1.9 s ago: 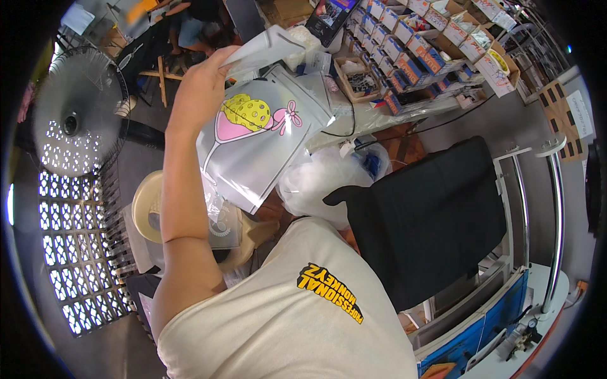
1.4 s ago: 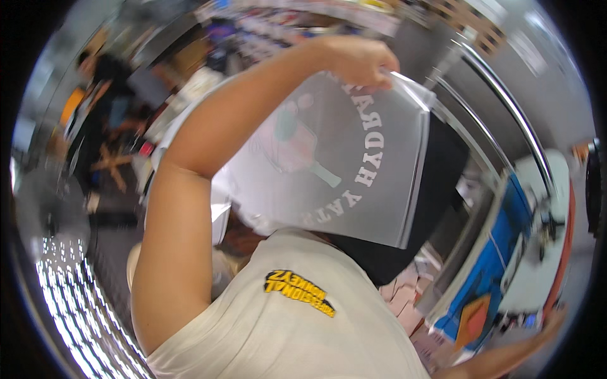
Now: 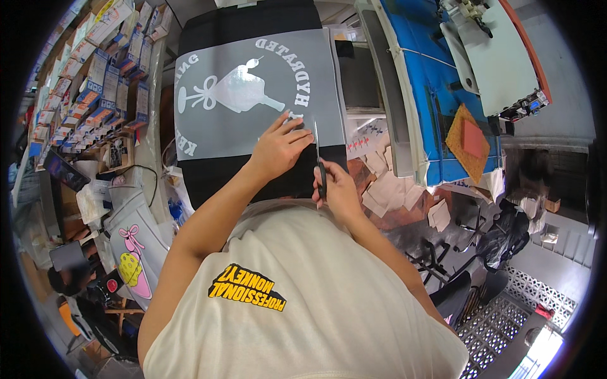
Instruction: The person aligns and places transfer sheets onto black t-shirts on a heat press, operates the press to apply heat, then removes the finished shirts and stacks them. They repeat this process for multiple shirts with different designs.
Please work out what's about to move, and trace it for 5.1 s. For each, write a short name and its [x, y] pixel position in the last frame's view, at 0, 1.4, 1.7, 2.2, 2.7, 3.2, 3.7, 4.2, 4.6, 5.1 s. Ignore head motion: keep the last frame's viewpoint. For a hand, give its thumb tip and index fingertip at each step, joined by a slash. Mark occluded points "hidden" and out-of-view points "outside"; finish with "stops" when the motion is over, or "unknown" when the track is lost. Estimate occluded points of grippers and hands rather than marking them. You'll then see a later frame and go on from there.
"Stay Hydrated Keep Dinking" transfer sheet: [251, 95] [237, 103] [231, 83] [230, 83] [231, 89] [231, 98] [228, 111] [224, 116] [214, 136] [197, 103]
black-handled scissors: [319, 161] [351, 110] [342, 153] [307, 174] [306, 172] [307, 156] [309, 138] [306, 109] [297, 60] [306, 47]
left hand: [299, 146]/[310, 137] [260, 148]/[247, 128] [217, 133]/[213, 112] [288, 148]/[288, 125] [285, 146]/[292, 138] [287, 154]/[295, 145] [287, 164]/[294, 155] [285, 181]/[289, 169] [270, 232]/[274, 216] [234, 128]/[219, 112]
right hand: [315, 170]/[313, 163] [345, 113]/[349, 105] [339, 169]/[338, 154] [303, 188]/[305, 174] [301, 183]/[303, 170] [302, 164]/[301, 160] [305, 142]/[299, 137] [302, 112]/[298, 112] [292, 61]/[289, 62] [299, 48]/[301, 50]

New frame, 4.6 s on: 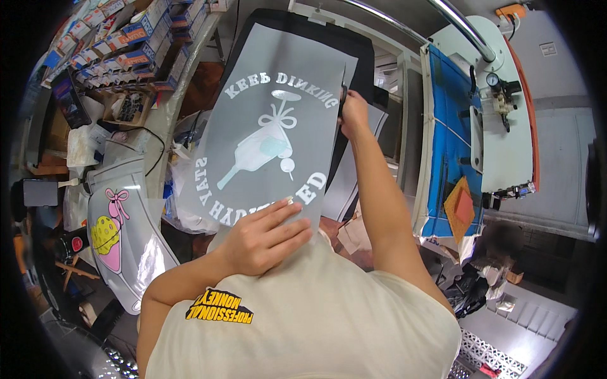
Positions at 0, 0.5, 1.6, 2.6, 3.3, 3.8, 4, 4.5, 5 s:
"Stay Hydrated Keep Dinking" transfer sheet: [268, 137] [242, 93] [261, 79] [260, 93] [256, 106] [258, 93] [260, 92] [234, 117] [233, 122]
black-handled scissors: [343, 93] [359, 85] [324, 172] [317, 157] [326, 118] [355, 137] [339, 149] [300, 146] [300, 149]
left hand: [294, 245]/[304, 231] [268, 133]/[259, 112] [300, 138]/[302, 111] [301, 144]/[314, 136] [302, 163]/[314, 157] [251, 138]/[244, 119] [268, 144]/[271, 118] [268, 157]/[268, 136] [269, 163]/[269, 143]
right hand: [340, 92]/[335, 91] [354, 84]/[352, 86] [328, 182]/[320, 177] [314, 159]/[311, 157] [323, 121]/[319, 119] [348, 142]/[352, 135] [334, 154]/[337, 144] [297, 150]/[295, 149] [297, 156]/[296, 149]

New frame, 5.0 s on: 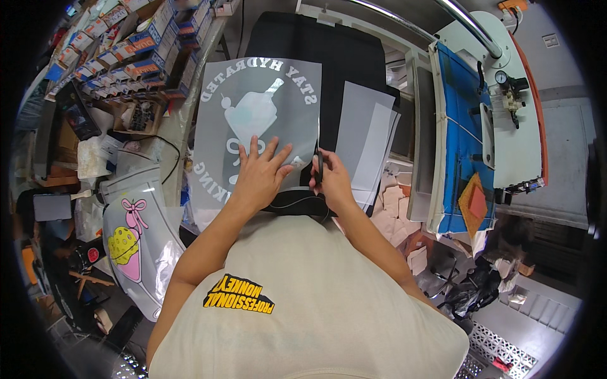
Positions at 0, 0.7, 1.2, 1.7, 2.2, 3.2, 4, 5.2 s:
"Stay Hydrated Keep Dinking" transfer sheet: [253, 128] [256, 135] [246, 113] [270, 85] [268, 88] [264, 84] [311, 107] [311, 111]
black-handled scissors: [319, 152] [324, 132] [356, 122] [401, 174] [421, 163] [555, 140] hidden hidden
translucent film offcuts: [366, 140] [366, 140] [366, 140] [366, 140] [376, 175] hidden hidden hidden
left hand: [290, 167]/[288, 147] [284, 175]/[288, 155] [280, 154]/[269, 124] [330, 127]/[329, 123] [360, 179]/[356, 176] [204, 126]/[207, 130] [329, 177]/[338, 164] [232, 155]/[225, 142]
right hand: [316, 159]/[314, 152] [321, 135]/[319, 135] [347, 128]/[351, 121] [391, 188]/[399, 172] [413, 177]/[423, 158] [554, 143]/[556, 143] [352, 143]/[360, 135] [374, 170]/[383, 162]

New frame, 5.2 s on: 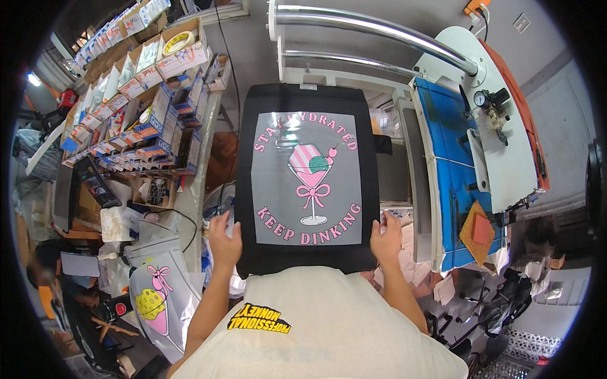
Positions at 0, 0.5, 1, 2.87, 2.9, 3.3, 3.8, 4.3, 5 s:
left hand: [242, 228]/[235, 216] [236, 226]/[229, 217] [257, 219]/[253, 204] [257, 219]/[253, 203] [257, 219]/[253, 203] [256, 217]/[251, 201] [259, 216]/[254, 200] [257, 217]/[253, 201] [235, 151]/[250, 158]
right hand: [374, 223]/[383, 213] [370, 219]/[376, 210] [352, 224]/[358, 209] stops

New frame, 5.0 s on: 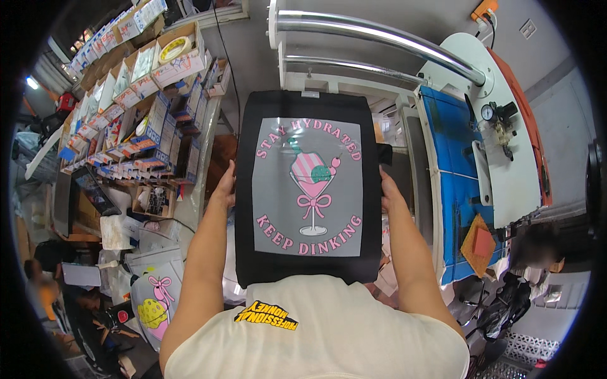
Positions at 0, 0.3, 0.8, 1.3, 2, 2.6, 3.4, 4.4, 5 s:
plain black t-shirt: [308, 189] [307, 192] [304, 190] [305, 191] [304, 194] [305, 203] stops
blue and white heat press head: [479, 175] [479, 175] [479, 175] [479, 175] [479, 175] [479, 175] [479, 176] [434, 174] [314, 191]
left hand: [233, 160]/[248, 167] [222, 153]/[225, 151] [201, 168]/[199, 145] [200, 168]/[200, 147] [225, 210]/[228, 206] [200, 218]/[198, 202] [262, 255]/[261, 247] [266, 246]/[268, 236] [224, 290]/[222, 286]
right hand: [377, 166]/[363, 170] [388, 165]/[385, 163] [402, 166]/[410, 151] [403, 162]/[407, 154] [412, 214]/[411, 213] [405, 215]/[411, 201] [499, 229]/[508, 227] [446, 231]/[464, 223] [325, 248]/[380, 219]

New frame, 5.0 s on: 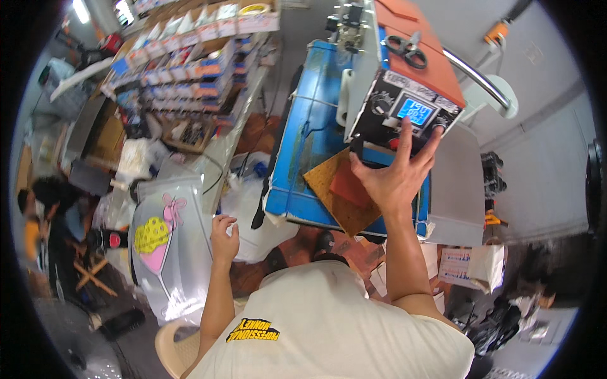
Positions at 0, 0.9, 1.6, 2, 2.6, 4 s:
left hand: [236, 226]/[235, 221] [307, 377]/[304, 377] outside outside outside outside

